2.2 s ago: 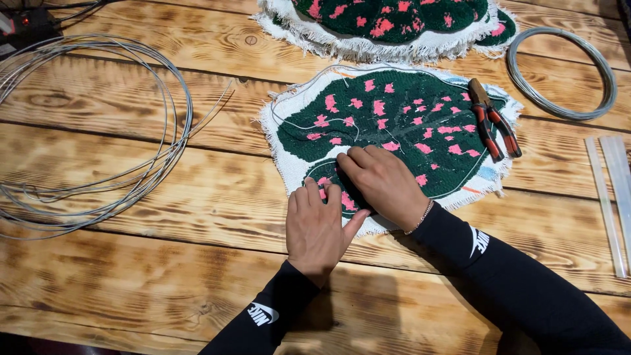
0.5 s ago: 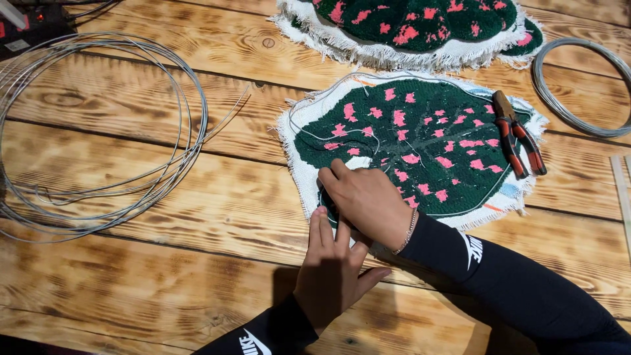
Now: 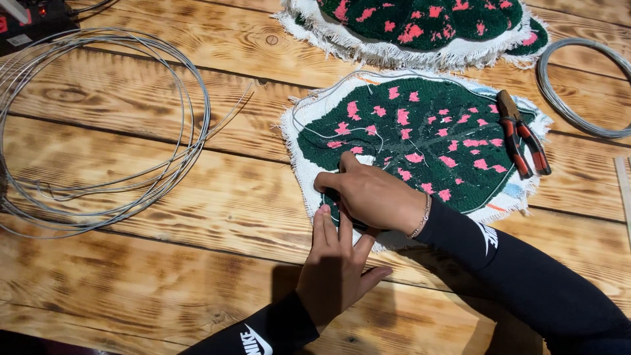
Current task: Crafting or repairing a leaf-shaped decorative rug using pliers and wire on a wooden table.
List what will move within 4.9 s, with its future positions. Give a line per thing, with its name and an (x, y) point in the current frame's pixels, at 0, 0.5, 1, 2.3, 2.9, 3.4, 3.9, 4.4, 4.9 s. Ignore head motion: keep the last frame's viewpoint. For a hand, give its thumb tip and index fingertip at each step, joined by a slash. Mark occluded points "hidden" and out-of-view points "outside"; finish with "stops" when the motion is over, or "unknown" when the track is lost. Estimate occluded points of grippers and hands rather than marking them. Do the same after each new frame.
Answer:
left hand: (390, 270)/(371, 220) (389, 271)/(365, 219) (365, 238)/(355, 216) (353, 225)/(339, 218) (356, 225)/(336, 227) (358, 226)/(336, 227) (339, 214)/(329, 213) (339, 215)/(324, 184) (347, 209)/(345, 170)
right hand: (339, 201)/(320, 188) (336, 196)/(324, 188) (399, 218)/(398, 193) (372, 197)/(376, 162) (364, 177)/(380, 175) (372, 186)/(375, 172) (362, 222)/(379, 175) (362, 221)/(378, 172) (359, 224)/(376, 167)

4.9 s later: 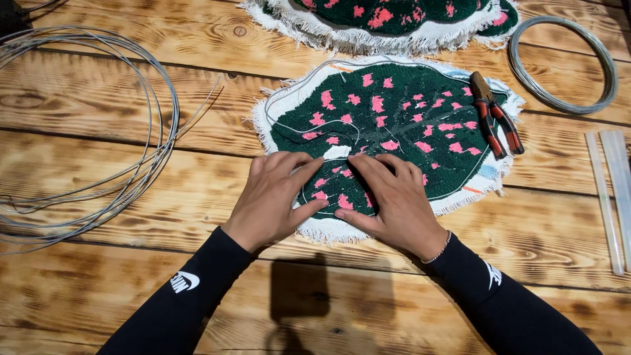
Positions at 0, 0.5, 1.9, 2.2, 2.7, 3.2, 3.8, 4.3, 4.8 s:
red and black pliers: (489, 109) (489, 109) (489, 109) (489, 109) (489, 109) (489, 109) (489, 109) (489, 116) (460, 133)
left hand: (324, 203)/(319, 162) (321, 210)/(316, 164) (317, 217)/(308, 179) (325, 215)/(310, 182) (362, 206)/(356, 159) (363, 205)/(348, 157) (365, 211)/(346, 158) (367, 218)/(347, 162) (371, 217)/(347, 160)
right hand: (336, 217)/(351, 157) (368, 209)/(353, 150) (369, 228)/(349, 161) (368, 227)/(347, 162) (369, 223)/(367, 152) (369, 183)/(370, 156) (533, 127)/(538, 118) (473, 134)/(500, 120) (448, 150)/(477, 134)

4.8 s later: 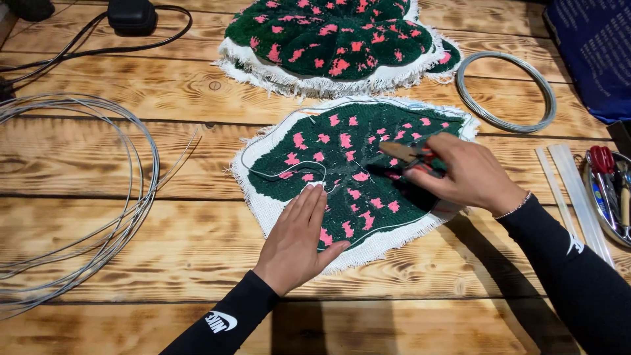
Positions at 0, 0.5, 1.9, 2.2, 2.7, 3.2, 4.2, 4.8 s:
red and black pliers: (417, 159) (372, 177) (356, 165) (352, 161) (343, 157) (330, 153) (336, 151) (335, 148)
right hand: (410, 174)/(433, 157) (381, 182)/(389, 167) (378, 173)/(348, 150) (366, 171)/(348, 148) (352, 152)/(331, 147) (339, 150)/(318, 146) (352, 152)/(317, 143) (349, 148)/(316, 137)

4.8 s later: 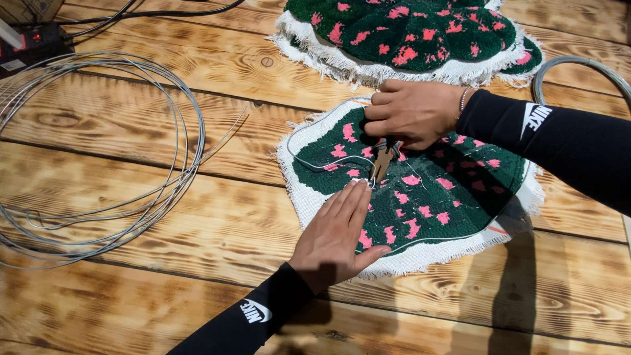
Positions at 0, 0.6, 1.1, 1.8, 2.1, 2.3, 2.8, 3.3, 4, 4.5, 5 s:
red and black pliers: (388, 148) (393, 150) (405, 137) (399, 155) (394, 161) (392, 161) (393, 160) (391, 159) (403, 162) (398, 159) (394, 160)
left hand: (388, 249)/(363, 187) (387, 249)/(365, 189) (387, 251)/(353, 187) (386, 252)/(351, 190) (388, 252)/(351, 190) (387, 252)/(351, 190) (388, 250)/(353, 189) (390, 249)/(360, 196) stops
right hand: (402, 149)/(368, 132) (403, 151)/(383, 133) (419, 137)/(396, 114) (413, 155)/(395, 133) (406, 165)/(385, 140) (404, 163)/(382, 144) (408, 162)/(380, 148) (410, 166)/(373, 151) (415, 169)/(395, 148) (410, 158)/(392, 138) (405, 160)/(380, 139)

